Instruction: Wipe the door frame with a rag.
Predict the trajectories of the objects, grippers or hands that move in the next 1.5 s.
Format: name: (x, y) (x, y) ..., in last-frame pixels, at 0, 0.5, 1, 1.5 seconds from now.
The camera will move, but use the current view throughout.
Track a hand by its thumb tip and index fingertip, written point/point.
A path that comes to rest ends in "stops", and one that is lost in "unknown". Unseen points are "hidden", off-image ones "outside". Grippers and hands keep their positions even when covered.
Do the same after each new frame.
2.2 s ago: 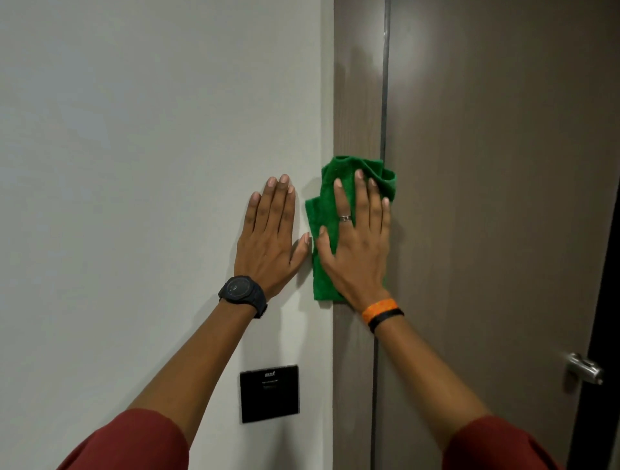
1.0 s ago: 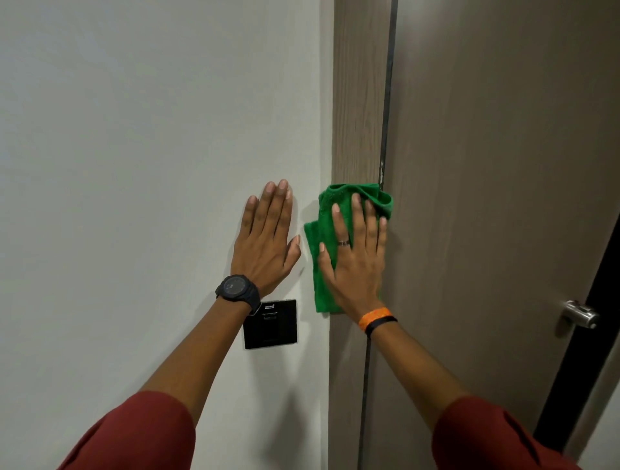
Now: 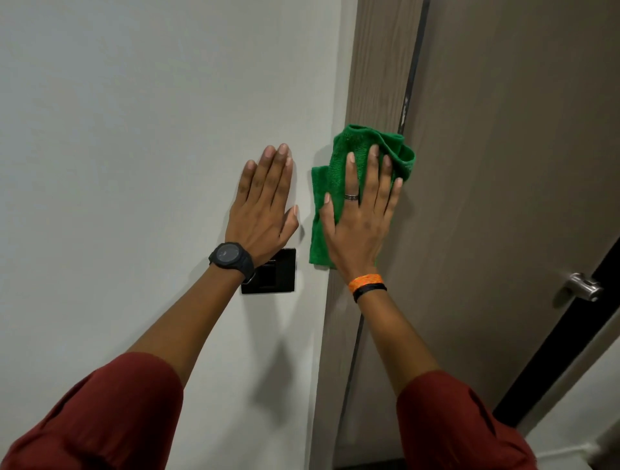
green rag: (358, 194) (344, 281) (357, 205) (346, 254)
left hand: (291, 200)/(282, 153) (294, 213)/(286, 165) (277, 197)/(264, 149) (279, 232)/(264, 187)
right hand: (334, 189)/(362, 154) (324, 275)/(344, 249) (336, 203)/(361, 171) (342, 235)/(349, 218)

